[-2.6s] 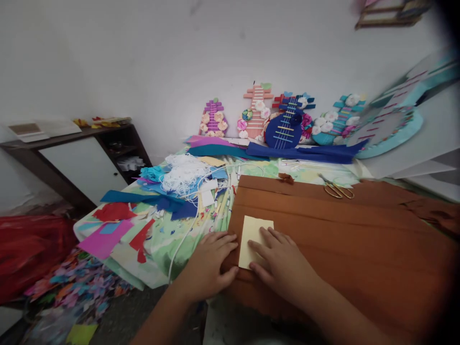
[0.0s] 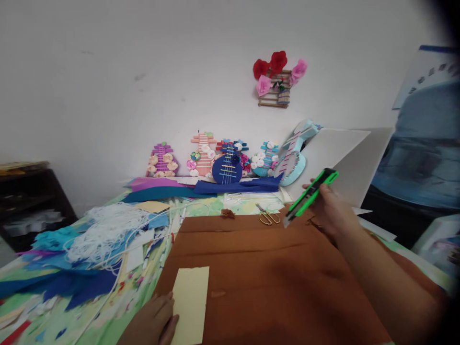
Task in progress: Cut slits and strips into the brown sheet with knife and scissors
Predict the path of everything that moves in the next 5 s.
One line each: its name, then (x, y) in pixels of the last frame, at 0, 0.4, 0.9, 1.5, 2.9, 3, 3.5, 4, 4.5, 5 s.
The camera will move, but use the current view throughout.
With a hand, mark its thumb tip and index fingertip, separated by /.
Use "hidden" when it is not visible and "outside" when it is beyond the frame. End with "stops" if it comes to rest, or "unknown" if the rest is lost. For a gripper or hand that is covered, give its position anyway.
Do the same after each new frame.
green and black utility knife: (310, 196) (235, 232) (249, 242) (211, 238) (208, 243) (207, 244) (209, 244) (209, 244) (211, 242) (213, 241)
left hand: (172, 314)/(180, 306) (170, 316)/(182, 305) (176, 310)/(179, 320) (184, 309)/(191, 298) (182, 308)/(196, 284) (182, 308)/(196, 285) (183, 307)/(196, 287) (183, 307)/(196, 287) (182, 308)/(196, 280) (181, 309)/(196, 279)
right hand: (319, 185)/(308, 186) (240, 215)/(237, 220) (226, 258)/(229, 254) (185, 254)/(189, 250) (183, 263)/(183, 256) (182, 264)/(183, 258) (183, 264)/(185, 261) (185, 264)/(187, 261) (187, 264)/(188, 262) (190, 263)/(191, 263)

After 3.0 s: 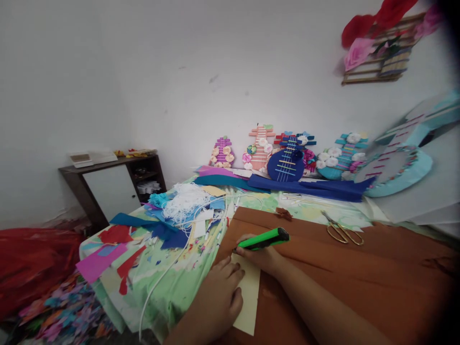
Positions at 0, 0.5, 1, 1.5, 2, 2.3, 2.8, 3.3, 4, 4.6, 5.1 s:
green and black utility knife: (262, 240) (263, 240) (264, 240) (266, 238) (269, 239) (270, 238) (271, 237) (274, 235) stops
left hand: (234, 291)/(248, 275) (236, 291)/(248, 278) (236, 291)/(249, 278) (235, 292)/(248, 271) (234, 291)/(248, 270) (235, 290)/(249, 270) (235, 291)/(249, 270) (234, 290)/(248, 270) (233, 291)/(251, 270) (242, 298)/(250, 272) (242, 297)/(251, 272)
right hand: (237, 250)/(237, 245) (238, 250)/(239, 247) (239, 251)/(240, 249) (241, 251)/(242, 250) (244, 252)/(245, 252) (246, 253)/(248, 254) (249, 255)/(251, 255) (253, 255)/(254, 256) (257, 254)/(258, 255) (259, 257)/(260, 257) (259, 258)/(260, 257)

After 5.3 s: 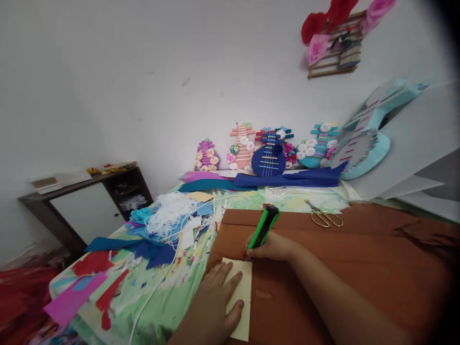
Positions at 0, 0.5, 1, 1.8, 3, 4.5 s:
green and black utility knife: (262, 229) (264, 228) (264, 228) (275, 236) (274, 248) (271, 253)
left hand: (236, 302)/(242, 274) (236, 302)/(243, 275) (235, 303)/(242, 276) (254, 309)/(253, 276) (243, 294)/(254, 271) (242, 293)/(252, 276)
right hand: (249, 258)/(250, 258) (251, 254)/(251, 255) (251, 254)/(252, 256) (251, 247)/(264, 248) (248, 258)/(262, 256) (247, 264)/(259, 259)

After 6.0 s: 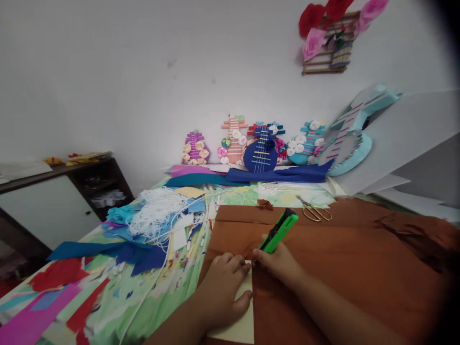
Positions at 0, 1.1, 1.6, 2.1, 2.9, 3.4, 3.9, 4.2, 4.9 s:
green and black utility knife: (276, 235) (271, 230) (271, 230) (272, 233) (271, 232) (266, 239) (262, 237) (263, 242) (266, 246)
left hand: (249, 294)/(254, 269) (247, 293)/(256, 270) (249, 292)/(256, 271) (247, 290)/(256, 272) (247, 289)/(255, 272) (244, 290)/(250, 278) stops
right hand: (251, 250)/(265, 252) (249, 244)/(259, 253) (248, 247)/(258, 253) (248, 252)/(260, 255) (248, 253)/(261, 257) (244, 264)/(258, 263) (244, 261)/(252, 265) (244, 268)/(254, 269) (244, 274)/(259, 268)

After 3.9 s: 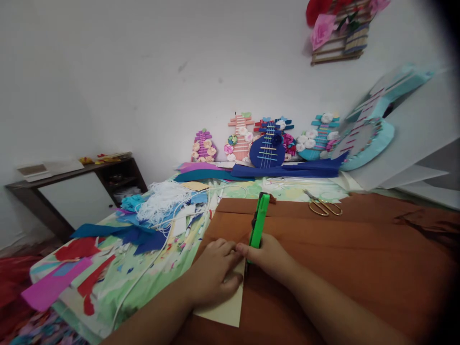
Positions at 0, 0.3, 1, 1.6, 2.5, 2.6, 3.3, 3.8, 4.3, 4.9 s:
green and black utility knife: (258, 225) (258, 230) (260, 233) (262, 226) (255, 230) (254, 235) (253, 234) (251, 233) (250, 240) (264, 243)
right hand: (237, 247)/(247, 253) (237, 254)/(247, 256) (235, 259)/(252, 254) (239, 246)/(252, 251) (234, 263)/(242, 259) (232, 268)/(241, 263) (231, 275)/(239, 268) (231, 270)/(235, 263) (229, 281)/(232, 269) (238, 267)/(244, 274)

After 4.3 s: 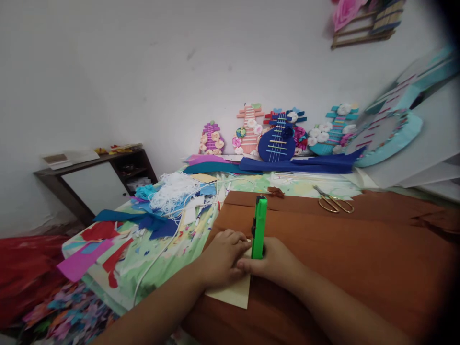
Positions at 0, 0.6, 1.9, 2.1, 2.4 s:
green and black utility knife: (259, 232) (273, 235) (274, 239) (278, 236) (274, 238)
left hand: (246, 267)/(253, 255) (247, 261)/(255, 250) stops
right hand: (238, 268)/(240, 258) (247, 256)/(252, 263) (246, 261)/(247, 257) (248, 257)/(252, 257) (245, 266)/(242, 251)

